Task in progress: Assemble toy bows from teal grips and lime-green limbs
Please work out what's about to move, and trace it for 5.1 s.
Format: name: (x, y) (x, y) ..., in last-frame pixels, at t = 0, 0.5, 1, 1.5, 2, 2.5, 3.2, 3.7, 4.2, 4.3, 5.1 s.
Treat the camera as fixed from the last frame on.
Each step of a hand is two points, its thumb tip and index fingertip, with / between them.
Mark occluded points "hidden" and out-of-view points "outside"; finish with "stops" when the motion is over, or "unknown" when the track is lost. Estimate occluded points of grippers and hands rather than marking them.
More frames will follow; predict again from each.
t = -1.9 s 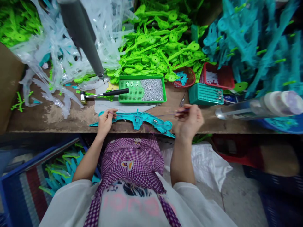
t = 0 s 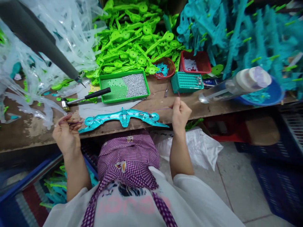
thin purple string: (154, 110) (152, 133) (132, 129) (130, 130) (132, 120) (134, 120) (132, 121) (131, 121) (130, 119) (130, 118) (129, 121)
left hand: (66, 117)/(72, 117) (108, 133)/(113, 131) (131, 139)/(132, 132) (128, 135)/(123, 129) (119, 121)/(119, 122) (120, 119)/(123, 121) (121, 119)/(124, 120) (121, 119)/(124, 119) (121, 119)/(123, 119) (120, 119)/(124, 120) (127, 126)/(123, 117)
right hand: (177, 98)/(169, 109) (190, 122)/(184, 131) (138, 126)/(134, 129) (137, 128)/(136, 130) (138, 118)/(136, 119) (136, 121)/(138, 123) (133, 120)/(134, 122) (133, 119)/(134, 123) (132, 118)/(133, 119) (133, 118)/(134, 118) (129, 120)/(130, 122)

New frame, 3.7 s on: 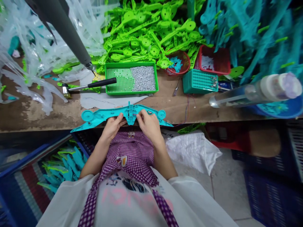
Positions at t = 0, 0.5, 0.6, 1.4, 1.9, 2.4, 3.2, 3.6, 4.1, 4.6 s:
thin purple string: (135, 116) (134, 114) (134, 113) (132, 116) (133, 116) (131, 116) (128, 112) stops
left hand: (124, 113)/(127, 113) (124, 113)/(127, 113) (123, 113)/(127, 114) (130, 121)/(127, 111) (130, 120)/(126, 120) (123, 121)/(124, 122) (115, 114)/(114, 114) (114, 113)/(114, 113) (115, 115)/(115, 115) (116, 112)/(116, 113)
right hand: (137, 114)/(138, 118) (136, 113)/(137, 114) (137, 113)/(138, 113) (133, 115)/(134, 116) (136, 116)/(135, 118) (135, 113)/(135, 114) (136, 111)/(135, 111) (136, 116)/(133, 116) stops

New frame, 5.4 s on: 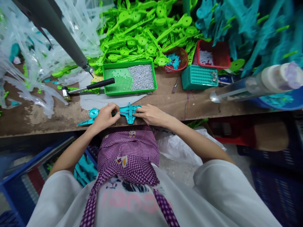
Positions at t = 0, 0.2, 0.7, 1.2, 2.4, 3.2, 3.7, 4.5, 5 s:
teal bow grip: (130, 113) (130, 113) (130, 113) (130, 112) (127, 108) (132, 109) (133, 107) (132, 110) (133, 111)
thin purple string: (128, 112) (127, 112) (122, 110) (113, 112) (110, 108) (109, 114) (96, 119) (80, 115) (72, 115)
left hand: (118, 112)/(118, 113) (117, 112)/(116, 112) (108, 105)/(108, 105) (73, 115)/(70, 116) (64, 117)/(60, 118) (59, 104)/(54, 105) (57, 107)/(55, 106) (64, 115)/(67, 112) (53, 84)/(61, 79)
right hand: (138, 117)/(132, 116) (138, 116)/(132, 115) (138, 118)/(133, 115) (139, 123)/(134, 112) (153, 102)/(153, 98) (153, 113)/(153, 105) (152, 115)/(155, 106) (131, 119)/(129, 116) (127, 119)/(126, 115)

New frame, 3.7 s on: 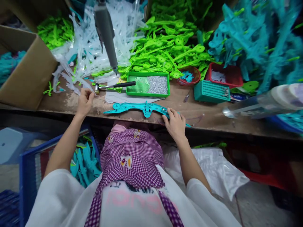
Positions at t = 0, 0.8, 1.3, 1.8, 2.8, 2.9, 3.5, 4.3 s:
teal bow grip: (147, 109) (147, 110) (148, 112) (152, 118) (149, 109) (147, 106) (149, 108) (149, 108)
thin purple string: (118, 105) (105, 103) (101, 100) (101, 100) hidden hidden hidden hidden
lime-green bow limb: (102, 74) (102, 74) (102, 74) (102, 74) (96, 73) (100, 72) (110, 84) hidden
left hand: (92, 93)/(91, 93) (92, 103)/(94, 102) (92, 79)/(97, 77) (92, 75)/(90, 76) (84, 63)/(83, 64) (90, 70)/(89, 70) (105, 105)/(105, 100) (73, 120)/(69, 118)
right hand: (164, 115)/(167, 109) (146, 112)/(143, 111) (142, 113)/(141, 111) (151, 109)/(150, 108) (142, 97)/(142, 98) (128, 94)/(127, 97) (111, 91)/(108, 92) unknown

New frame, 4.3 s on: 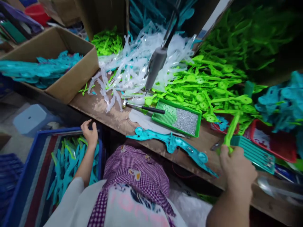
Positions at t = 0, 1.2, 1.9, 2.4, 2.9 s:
brown cardboard box with labels: (103, 20) (103, 20) (103, 20) outside outside
left hand: (95, 124)/(92, 121) (94, 132)/(91, 129) (68, 62)/(64, 51) outside outside

